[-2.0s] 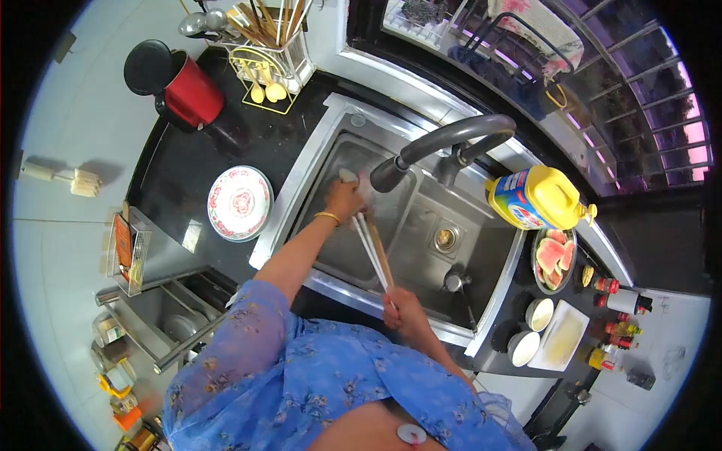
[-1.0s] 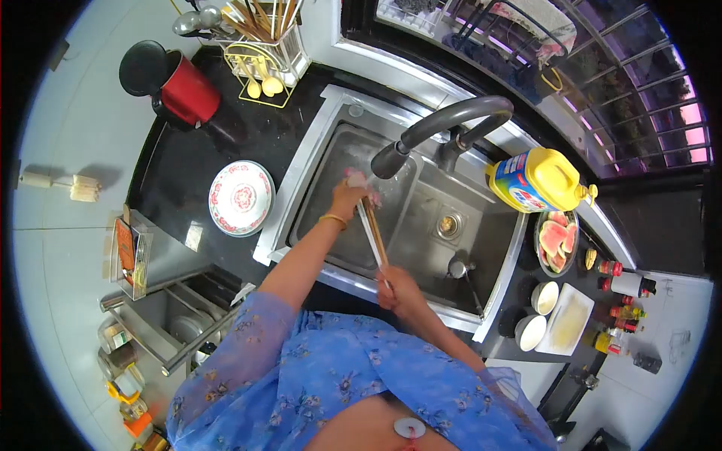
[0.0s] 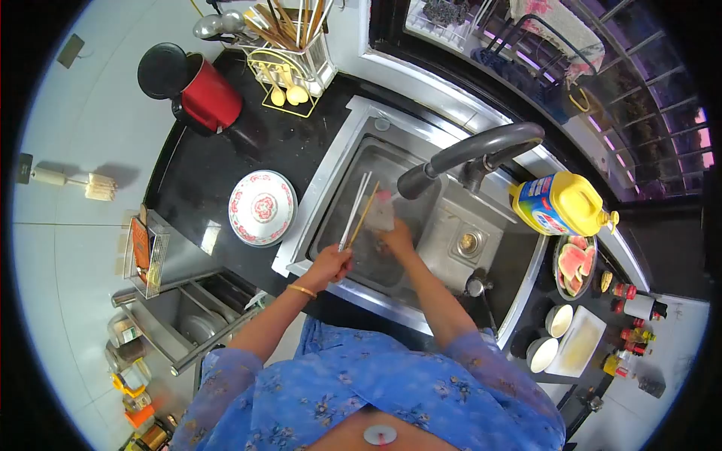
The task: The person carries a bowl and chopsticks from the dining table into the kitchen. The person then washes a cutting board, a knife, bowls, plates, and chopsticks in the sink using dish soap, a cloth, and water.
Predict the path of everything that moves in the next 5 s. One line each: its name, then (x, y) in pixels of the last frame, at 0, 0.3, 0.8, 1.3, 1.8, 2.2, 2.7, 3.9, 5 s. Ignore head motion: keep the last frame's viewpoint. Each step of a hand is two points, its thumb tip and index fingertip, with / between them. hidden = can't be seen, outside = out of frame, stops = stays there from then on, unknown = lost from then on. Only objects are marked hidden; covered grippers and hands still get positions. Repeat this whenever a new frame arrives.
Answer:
bunch of white and wooden chopsticks: (358, 214) (383, 225) (369, 252) (373, 238) (359, 213) (423, 204) (416, 208) (440, 216) (445, 213)
pink and white dishcloth: (381, 212) (388, 232) (396, 210) (387, 195) (422, 215) stops
left hand: (352, 249)/(351, 259) (379, 254)/(374, 259) (360, 292)/(357, 301) (366, 264)/(367, 273) (330, 218)/(337, 220) (390, 182)/(389, 185) (385, 190)/(385, 191) (413, 190)/(411, 193) (409, 193)/(409, 194)
right hand: (381, 235)/(388, 218) (379, 242)/(386, 225) (399, 199)/(402, 194) (403, 190)/(396, 191) (413, 186)/(400, 184) (469, 212)/(459, 212) (459, 218)/(451, 216) (480, 233)/(474, 228) (487, 228)/(482, 224)

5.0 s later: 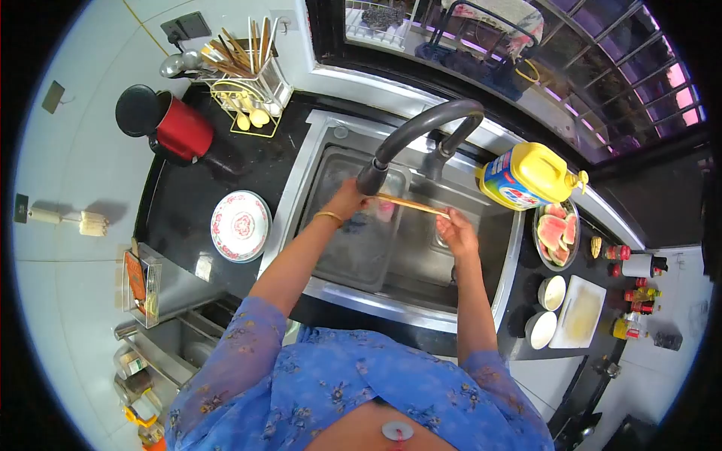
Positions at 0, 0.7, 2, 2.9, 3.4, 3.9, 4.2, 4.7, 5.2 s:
bunch of white and wooden chopsticks: (408, 204) (310, 191) (341, 235) (349, 240) (348, 209) (406, 207) (363, 206) (346, 229) (348, 237)
left hand: (371, 191)/(372, 192) (279, 186)/(281, 182) (328, 267)/(335, 269) (340, 256)/(347, 275) (307, 221)/(314, 222) (372, 187)/(373, 196) (336, 209)/(329, 212) (329, 245)/(335, 258) (332, 259)/(343, 270)
right hand: (452, 211)/(448, 208) (359, 193)/(355, 186) (362, 197)/(360, 194) (365, 190)/(358, 195) (390, 177)/(380, 178) (453, 209)/(444, 210) (406, 192)/(398, 194) (382, 194)/(378, 191) (421, 169)/(413, 169)

